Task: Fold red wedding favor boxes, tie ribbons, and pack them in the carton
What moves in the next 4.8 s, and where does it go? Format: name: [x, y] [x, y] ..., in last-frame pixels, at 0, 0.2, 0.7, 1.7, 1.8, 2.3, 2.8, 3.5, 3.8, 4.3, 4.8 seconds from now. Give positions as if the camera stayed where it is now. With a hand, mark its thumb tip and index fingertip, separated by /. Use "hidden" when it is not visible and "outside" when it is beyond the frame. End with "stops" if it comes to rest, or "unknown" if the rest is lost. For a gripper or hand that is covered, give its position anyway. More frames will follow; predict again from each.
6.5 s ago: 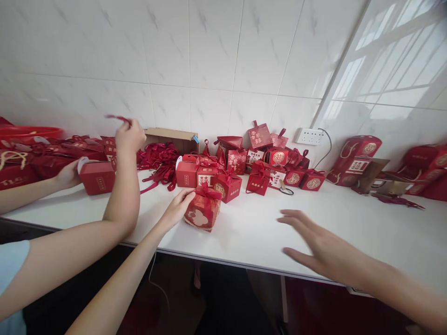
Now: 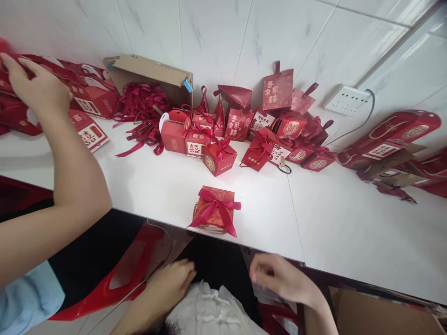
orange-red patterned favor box with ribbon bow: [214, 209] [214, 209] [220, 208] [223, 210] [224, 211] [221, 216] [223, 218] [229, 214] [256, 210] [291, 235] [386, 275]
left hand: [155, 196]/[159, 207] [213, 249]/[194, 270] [206, 194]/[202, 204] [208, 202]/[203, 203] [209, 202]/[204, 200] [205, 203]/[201, 199] [210, 208]/[198, 219] [222, 222]/[220, 228] [251, 243]/[253, 250] [271, 205]/[267, 213] [272, 249]/[293, 243]
right hand: [247, 273]/[255, 281] [238, 205]/[250, 221] [235, 200]/[240, 216] [238, 219]/[243, 231] [238, 221]/[243, 234] [245, 218]/[249, 232] [241, 207]/[246, 224] [231, 238]/[248, 193] [255, 235]/[297, 210] [296, 261]/[324, 233] outside/[393, 273]

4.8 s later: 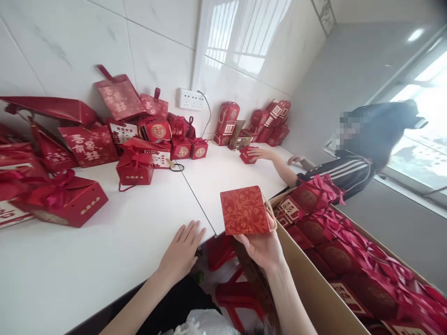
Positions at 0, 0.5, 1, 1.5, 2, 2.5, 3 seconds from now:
orange-red patterned favor box with ribbon bow: [244, 211] [250, 214] [358, 229] [259, 231] [311, 233] [346, 248] [348, 251]
left hand: [194, 251]/[206, 231] [184, 246]/[205, 230] [190, 242]/[204, 229] [248, 209]/[246, 206] [255, 228]/[256, 238] [288, 243]/[297, 232] [283, 236]/[288, 231]
right hand: [263, 209]/[245, 208] [267, 213]/[246, 213] [349, 247]/[372, 231] [258, 253]/[272, 226] [313, 251]/[333, 237] [366, 263]/[350, 252] [365, 262]/[344, 256]

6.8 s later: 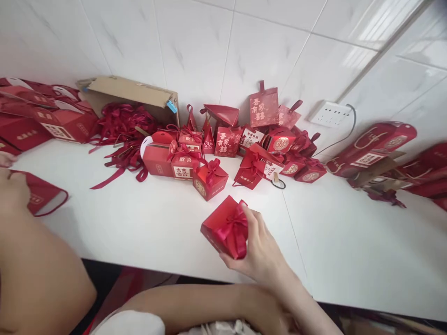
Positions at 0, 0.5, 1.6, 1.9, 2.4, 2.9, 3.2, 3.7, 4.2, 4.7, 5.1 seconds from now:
plain red favor box with gold round emblem and bow: [226, 229] [203, 244] [213, 249] [222, 244] [359, 286] outside outside hidden outside outside outside
left hand: [297, 329]/[296, 333] [181, 249]/[182, 262] [194, 239]/[190, 246] [212, 252]/[209, 258] [327, 308]/[336, 320] outside outside unknown
right hand: [221, 251]/[240, 201] [235, 213]/[240, 229] [228, 268]/[231, 216] [222, 259]/[238, 214] [301, 277]/[382, 262] outside unknown

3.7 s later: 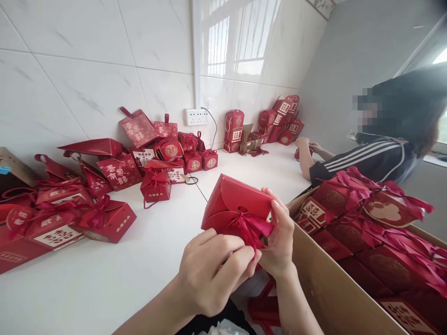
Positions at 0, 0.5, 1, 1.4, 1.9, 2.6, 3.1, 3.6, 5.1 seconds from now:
plain red favor box with gold round emblem and bow: [237, 211] [236, 210] [234, 209] [237, 206] [262, 208] [293, 209] [332, 221] [336, 223] [363, 227]
left hand: [250, 248]/[251, 252] [246, 248]/[248, 252] [245, 248]/[247, 251] [253, 244]/[253, 249] [279, 246]/[280, 253] [243, 189]/[239, 195] [288, 225]/[291, 215] [302, 213]/[299, 215] [375, 259]/[388, 262]
right hand: [240, 235]/[274, 203] [237, 236]/[272, 204] [238, 233]/[269, 203] [246, 228]/[272, 201] [267, 230]/[300, 205] [318, 215]/[300, 207] [350, 224]/[313, 215] [357, 245]/[363, 226] [344, 249]/[409, 237]

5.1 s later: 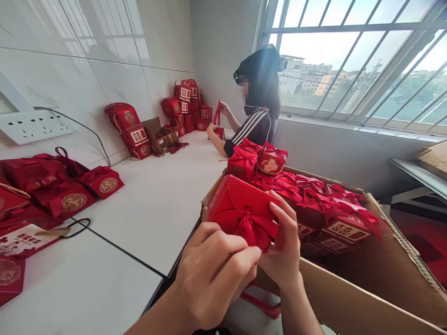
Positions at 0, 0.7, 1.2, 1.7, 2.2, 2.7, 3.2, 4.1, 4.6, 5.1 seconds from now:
plain red favor box with gold round emblem and bow: [243, 214] [244, 220] [274, 199] [276, 178] [216, 255] [201, 305] [263, 201] [284, 180] [270, 181] hidden
left hand: [251, 253]/[258, 252] [211, 204]/[211, 204] [226, 232]/[233, 218] [216, 243]/[230, 218] [148, 224]/[168, 222] outside [199, 220]/[202, 215] [219, 240]/[231, 217] [224, 272]/[227, 243] unknown
right hand: [242, 237]/[270, 206] [243, 238]/[264, 204] [299, 195]/[278, 196] [277, 182]/[291, 167] [230, 261]/[242, 229] [232, 282]/[250, 263] [271, 216]/[291, 186] [298, 184]/[304, 174] unknown

